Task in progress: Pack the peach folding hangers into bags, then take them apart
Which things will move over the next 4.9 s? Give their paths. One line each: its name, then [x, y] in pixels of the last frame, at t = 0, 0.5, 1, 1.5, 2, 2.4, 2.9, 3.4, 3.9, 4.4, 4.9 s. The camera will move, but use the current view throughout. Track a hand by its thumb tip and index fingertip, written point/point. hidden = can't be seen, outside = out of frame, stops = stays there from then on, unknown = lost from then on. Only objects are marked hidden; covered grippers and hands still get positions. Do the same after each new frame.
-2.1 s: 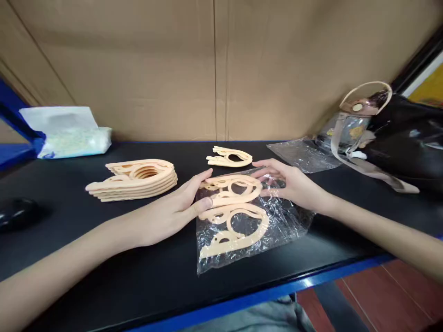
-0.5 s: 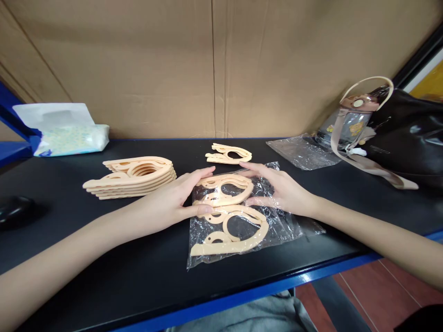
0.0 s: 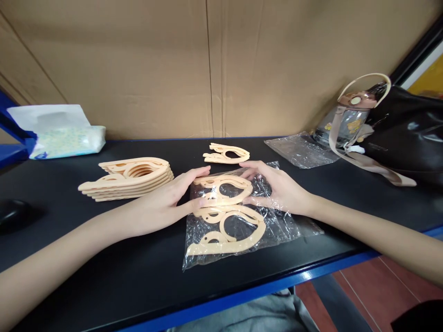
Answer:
peach folding hanger: [228, 150] [228, 150] [228, 150] [228, 150] [228, 150] [228, 150] [228, 150] [224, 152] [306, 173] [285, 204] [264, 217]
left hand: [209, 198]/[212, 169] [208, 205]/[212, 168] [206, 206]/[211, 166] [207, 203]/[213, 172] [210, 204]/[213, 170] [207, 202]/[213, 169] [215, 196]/[217, 172] [216, 196]/[220, 174] [221, 222]/[228, 178] [226, 268]/[238, 188] [226, 264]/[235, 188]
right hand: [245, 205]/[238, 165] [244, 204]/[236, 164] [243, 201]/[236, 165] [243, 200]/[236, 167] [242, 197]/[236, 167] [249, 195]/[241, 156] [243, 154]/[239, 136] [227, 164]/[222, 139] [302, 183]/[293, 145] [296, 222]/[271, 182] [290, 231]/[260, 184]

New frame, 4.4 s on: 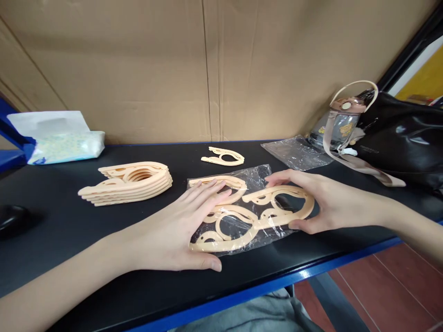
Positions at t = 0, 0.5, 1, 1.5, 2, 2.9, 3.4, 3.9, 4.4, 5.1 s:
clear plastic bag: [242, 210] [244, 212] [243, 210] [245, 211] [244, 210] [240, 205] [239, 202] stops
peach folding hanger: [280, 206] [260, 219] [240, 226] [230, 227] [227, 225] [224, 218] stops
peach folding hanger: [224, 156] [224, 156] [224, 156] [224, 156] [224, 156] [242, 151] [283, 165] [261, 186] [240, 190] [223, 189]
peach folding hanger: [223, 189] [221, 189] [222, 188] [221, 186] [221, 187] [216, 183] [216, 180] [215, 178] [212, 176] hidden
left hand: [223, 269]/[235, 191] [224, 265]/[232, 191] [226, 261]/[233, 195] [228, 255]/[236, 198] [228, 251]/[235, 196] [228, 243]/[234, 190] [224, 235]/[225, 187] [226, 235]/[223, 185] [225, 234]/[227, 186] [221, 216]/[224, 182]
right hand: [291, 223]/[267, 184] [286, 232]/[257, 186] [274, 230]/[252, 189] [260, 233]/[238, 196] [265, 154]/[258, 145] [246, 162]/[242, 136] [295, 175]/[275, 145] [275, 202]/[249, 161] [266, 200]/[242, 160] [247, 196]/[234, 164]

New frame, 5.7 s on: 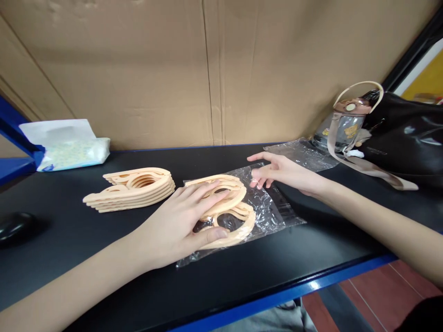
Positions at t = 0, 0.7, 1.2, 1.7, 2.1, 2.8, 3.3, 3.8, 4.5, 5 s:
clear plastic bag: [239, 210] [243, 234] [245, 217] [245, 217] [246, 210] [251, 237] [252, 241] stops
left hand: [226, 228]/[232, 193] [217, 202]/[219, 198] [210, 182]/[203, 171] [215, 175]/[214, 183] [218, 175]/[214, 170] [210, 193]/[214, 201] [204, 210]/[214, 204] [237, 231]/[250, 208] [238, 245]/[252, 218] [230, 253]/[231, 206]
right hand: [252, 174]/[247, 162] [266, 180]/[278, 187] [261, 172]/[257, 155] [265, 179]/[268, 182] [271, 177]/[272, 179] [294, 196]/[273, 197] [310, 211]/[286, 211] [294, 210]/[262, 212] [291, 222]/[263, 218] [315, 236]/[284, 220]

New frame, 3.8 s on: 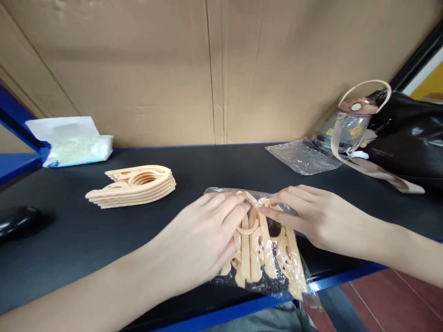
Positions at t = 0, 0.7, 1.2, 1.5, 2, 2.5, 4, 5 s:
clear plastic bag: [252, 240] [253, 241] [253, 241] [251, 241] [239, 214] [215, 153] stops
left hand: [236, 231]/[250, 208] [236, 245]/[251, 218] [228, 253]/[230, 206] [225, 256]/[225, 205] [223, 201]/[210, 168] [202, 182]/[198, 156] [234, 184]/[229, 165] [233, 183]/[229, 166]
right hand: [294, 212]/[262, 212] [290, 223]/[262, 218] [315, 238]/[283, 221] [311, 242]/[283, 226] [291, 225]/[273, 224] [225, 165]/[223, 168] [219, 150]/[216, 141] [218, 145]/[216, 143]

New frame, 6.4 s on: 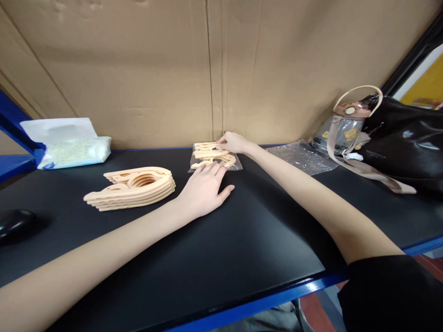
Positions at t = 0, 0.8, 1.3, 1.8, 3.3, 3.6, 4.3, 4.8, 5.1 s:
clear plastic bag: [303, 158] [303, 158] [298, 159] hidden [248, 234] [247, 234] [247, 235] [249, 237] [249, 238]
left hand: [233, 185]/[229, 167] [232, 185]/[227, 165] [231, 209]/[224, 179] [252, 250]/[242, 203] [221, 243]/[221, 192] [219, 239]/[220, 190] [204, 204]/[206, 179] [202, 196]/[206, 183] [200, 190]/[205, 183]
right hand: [218, 147]/[219, 150] [218, 147]/[217, 149] [265, 138]/[264, 139] unknown

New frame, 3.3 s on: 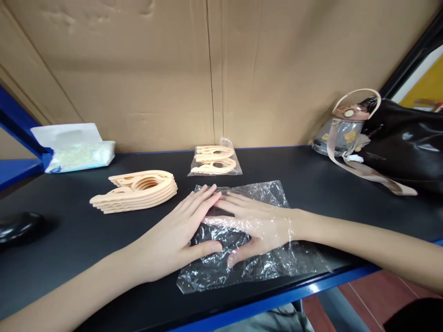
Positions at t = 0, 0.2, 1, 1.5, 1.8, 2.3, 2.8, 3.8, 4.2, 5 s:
clear plastic bag: [249, 236] [248, 236] [248, 236] [249, 239] [250, 240] [248, 238] [243, 234] [239, 241] [239, 241] [241, 237]
peach folding hanger: [136, 184] [136, 184] [136, 184] [136, 184] [136, 184] [136, 184] [136, 184] [131, 187] [131, 187] [277, 170]
left hand: [223, 245]/[222, 195] [221, 241]/[221, 193] [206, 206]/[207, 182] [203, 198]/[207, 186] [202, 192]/[206, 185] [200, 195]/[201, 185] [201, 201]/[198, 185] [211, 213]/[208, 192] stops
right hand: [229, 269]/[200, 219] [232, 282]/[200, 218] [234, 278]/[199, 217] [238, 285]/[200, 220] [241, 292]/[201, 219] [243, 279]/[211, 216] [293, 236]/[271, 221] [132, 218]/[122, 164] [129, 206]/[122, 166] [275, 188]/[266, 157]

